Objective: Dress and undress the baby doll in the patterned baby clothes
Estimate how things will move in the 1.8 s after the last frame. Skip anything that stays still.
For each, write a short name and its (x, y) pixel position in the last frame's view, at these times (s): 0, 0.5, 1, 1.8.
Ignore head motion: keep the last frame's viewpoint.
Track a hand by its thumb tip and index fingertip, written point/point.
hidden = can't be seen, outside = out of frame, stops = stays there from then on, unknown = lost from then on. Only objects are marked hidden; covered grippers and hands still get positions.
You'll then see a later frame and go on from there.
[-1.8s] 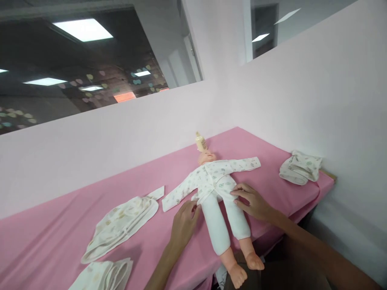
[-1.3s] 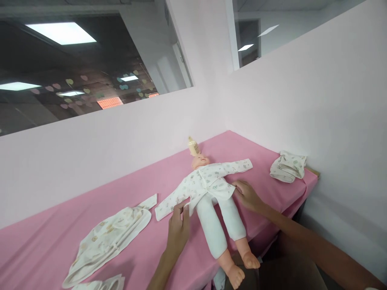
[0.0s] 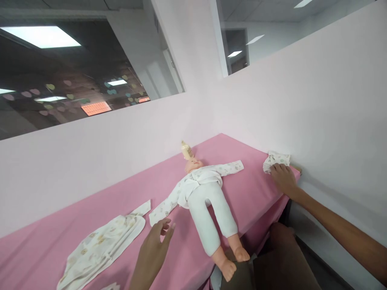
patterned baby pants: (276, 162) (245, 179) (198, 243) (231, 289)
left hand: (174, 223)/(172, 222) (236, 215)/(224, 192) (139, 207)/(161, 213) (188, 202)/(186, 201)
right hand: (276, 173)/(272, 172) (259, 167)/(260, 172) (263, 173)/(263, 174) (266, 200)/(252, 180)

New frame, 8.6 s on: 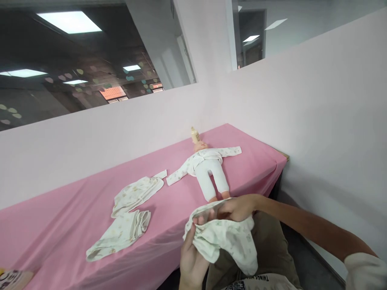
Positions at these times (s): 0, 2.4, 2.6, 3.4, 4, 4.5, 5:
patterned baby pants: (225, 235) (224, 236) (223, 238) (216, 212) (216, 213) (219, 218) (220, 218)
left hand: (200, 224)/(198, 220) (202, 208)/(204, 201) (203, 209)/(205, 203) (204, 205)/(205, 200) (198, 203)/(198, 195) (217, 189)/(218, 187) (212, 192)/(210, 192)
right hand: (224, 223)/(222, 220) (212, 228)/(204, 213) unknown

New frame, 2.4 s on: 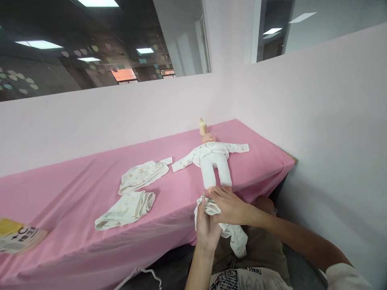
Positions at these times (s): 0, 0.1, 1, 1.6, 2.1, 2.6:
patterned baby pants: (225, 227) (224, 229) (219, 204) (218, 204) (221, 210) (222, 210)
left hand: (206, 198)/(209, 191) (208, 199)/(210, 194) (208, 195)/(209, 191) (201, 193)/(202, 185) (221, 182)/(223, 180) (216, 184)/(214, 184)

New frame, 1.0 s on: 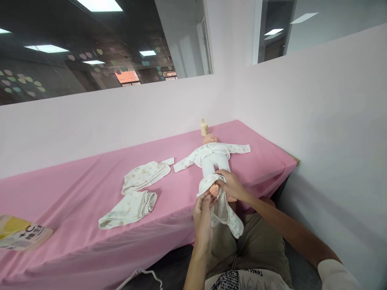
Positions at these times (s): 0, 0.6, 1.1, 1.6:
left hand: (209, 195)/(210, 192) (203, 194)/(203, 186) (223, 183)/(224, 181) (217, 184)/(216, 185)
right hand: (218, 180)/(213, 175) (224, 185)/(224, 177) unknown

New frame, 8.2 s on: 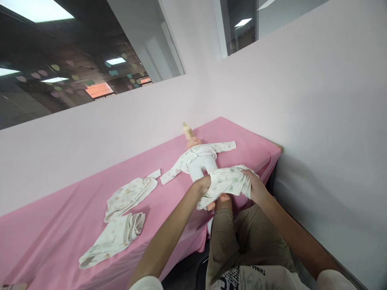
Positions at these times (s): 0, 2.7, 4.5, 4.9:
patterned baby pants: (226, 184) (217, 193) (223, 180) (220, 184)
left hand: (226, 173)/(226, 175) (224, 170)/(208, 160) (217, 181)/(219, 181) (215, 181)/(218, 177)
right hand: (240, 171)/(238, 169) (222, 173)/(222, 177) (221, 184)/(222, 182) (229, 192)/(227, 188)

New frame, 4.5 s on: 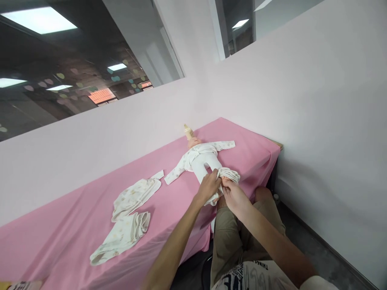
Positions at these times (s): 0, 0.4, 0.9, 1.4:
patterned baby pants: (224, 178) (222, 182) (220, 187) (222, 191)
left hand: (218, 179)/(220, 179) (216, 179)/(219, 175) (205, 198)/(205, 190) (203, 192)/(207, 194)
right hand: (222, 182)/(223, 180) (230, 189)/(228, 186) (230, 168)/(229, 164) (232, 178)/(228, 179)

